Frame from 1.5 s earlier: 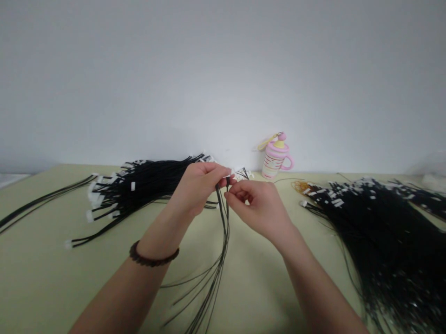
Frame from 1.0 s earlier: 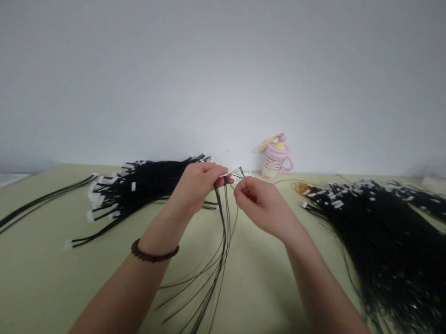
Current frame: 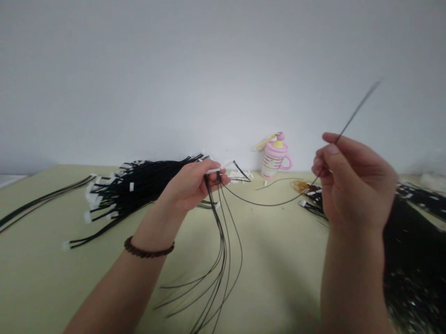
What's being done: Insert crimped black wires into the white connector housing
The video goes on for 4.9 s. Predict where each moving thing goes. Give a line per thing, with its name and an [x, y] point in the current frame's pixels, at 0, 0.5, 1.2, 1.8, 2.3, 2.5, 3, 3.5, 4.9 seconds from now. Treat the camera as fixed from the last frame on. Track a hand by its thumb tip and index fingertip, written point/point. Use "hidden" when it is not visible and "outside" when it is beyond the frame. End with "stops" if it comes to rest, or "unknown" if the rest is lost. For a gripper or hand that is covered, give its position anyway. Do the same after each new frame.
left hand: [223, 167]/[216, 173] [225, 166]/[220, 174] [226, 167]/[220, 174] [226, 166]/[220, 175] [224, 164]/[219, 174] [227, 165]/[222, 175] [227, 167]/[223, 173] [230, 168]/[225, 177] [233, 167]/[227, 179]
right hand: [327, 148]/[327, 136] [314, 150]/[298, 139] [389, 144]/[385, 139] [354, 147]/[350, 141] [250, 176]/[247, 183] [250, 175]/[246, 183] [251, 175]/[248, 186] [252, 177]/[248, 189] [256, 175]/[249, 187]

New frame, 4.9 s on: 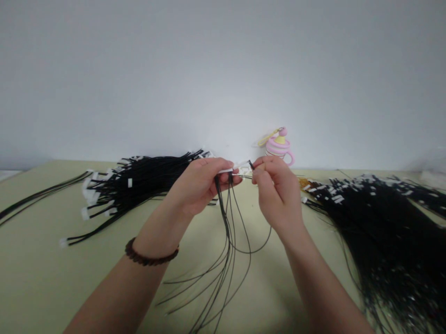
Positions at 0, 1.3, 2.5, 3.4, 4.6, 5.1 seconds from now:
black wire harness with white connectors: [226, 185] [223, 186] [222, 193] [221, 182] [215, 179] [216, 178]
left hand: [236, 164]/[230, 176] [238, 165]/[228, 177] [238, 173]/[227, 190] [230, 159]/[221, 173] [221, 154]/[217, 165] [225, 156]/[220, 166]
right hand: [260, 171]/[253, 184] [254, 170]/[252, 179] [282, 153]/[262, 159] [231, 195]/[228, 195] outside [265, 169]/[258, 166]

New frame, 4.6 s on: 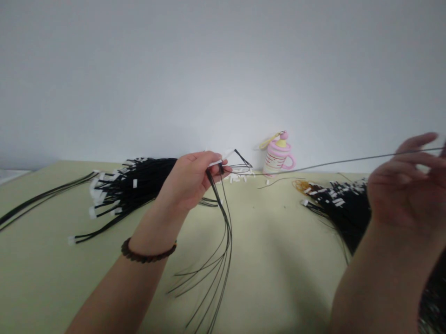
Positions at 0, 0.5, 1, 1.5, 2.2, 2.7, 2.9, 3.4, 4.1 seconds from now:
black wire harness with white connectors: [217, 179] [219, 178] [221, 180] [222, 181] [225, 183] [226, 186] [226, 187] [226, 186] [215, 180]
left hand: [223, 156]/[220, 166] [227, 158]/[222, 167] [230, 159]/[222, 169] [231, 160]/[223, 171] [234, 161]/[228, 174] [236, 166]/[229, 179] [238, 167]/[232, 180] [236, 167]/[229, 178] [224, 157]/[218, 167]
right hand: outside [264, 170]/[258, 167] [253, 174]/[248, 179] [253, 174]/[249, 181] [256, 172]/[248, 180] [261, 173]/[257, 182] [260, 176]/[256, 185] [255, 174]/[251, 181] [259, 178]/[255, 176]

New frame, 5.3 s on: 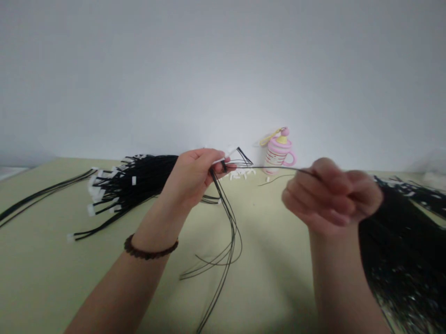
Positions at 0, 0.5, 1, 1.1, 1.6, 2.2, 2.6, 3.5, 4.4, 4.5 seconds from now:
black wire harness with white connectors: [220, 176] [217, 176] [222, 178] [223, 178] [224, 179] [225, 181] [227, 184] [208, 167] [229, 183] [227, 179]
left hand: [227, 154]/[222, 166] [224, 156]/[219, 162] [229, 158]/[226, 165] [230, 158]/[225, 167] [231, 158]/[226, 168] [233, 159]/[228, 170] [238, 165]/[231, 176] [212, 144]/[211, 151] [239, 163]/[235, 172] [235, 158]/[230, 170]
right hand: [320, 174]/[324, 193] outside [270, 162]/[269, 164] [260, 167]/[255, 170] [254, 169]/[250, 175] [252, 169]/[250, 176] [259, 169]/[258, 178] [248, 183]/[243, 183] [263, 167]/[264, 159] [278, 163]/[287, 155]

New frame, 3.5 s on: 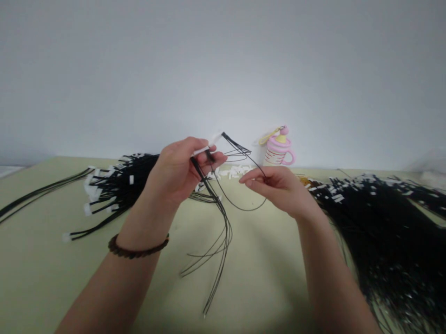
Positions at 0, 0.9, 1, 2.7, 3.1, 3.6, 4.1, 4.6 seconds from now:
black wire harness with white connectors: [206, 165] [227, 181] [224, 178] [221, 173] [224, 176] [224, 175] [223, 176] [228, 183]
left hand: [209, 142]/[208, 150] [236, 161]/[233, 171] [233, 157]/[228, 168] [225, 151]/[224, 155] [231, 156]/[227, 161] [230, 156]/[223, 162] [231, 155]/[224, 163] [238, 167]/[231, 179]
right hand: [246, 182]/[241, 182] [261, 166]/[263, 158] [277, 161]/[286, 154] [379, 139]/[364, 135] [259, 173]/[254, 178] [255, 173]/[252, 181] [252, 173]/[249, 180] [247, 175]/[242, 182]

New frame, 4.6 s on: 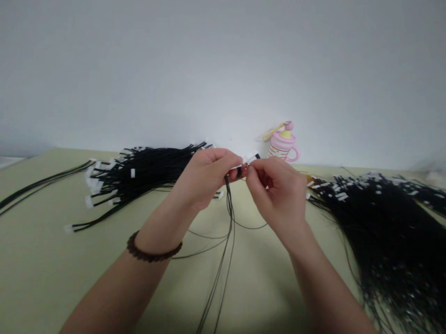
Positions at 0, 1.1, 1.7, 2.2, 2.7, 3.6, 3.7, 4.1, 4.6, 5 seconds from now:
black wire harness with white connectors: [233, 179] [232, 175] [234, 176] [231, 171] [232, 172] [223, 166] stops
left hand: [244, 162]/[236, 175] [241, 151]/[234, 166] [246, 155]/[238, 168] [240, 152]/[230, 166] [240, 153]/[231, 169] [228, 145]/[224, 153] [229, 146]/[224, 153] [231, 147]/[228, 155] [230, 146]/[226, 151] [230, 145]/[224, 152]
right hand: [253, 170]/[248, 177] [258, 170]/[253, 173] [295, 152]/[306, 144] [231, 183]/[227, 185] [233, 183]/[231, 193] [420, 140]/[419, 121] [408, 132]/[402, 126] [261, 180]/[266, 195] [262, 180]/[271, 196] unknown

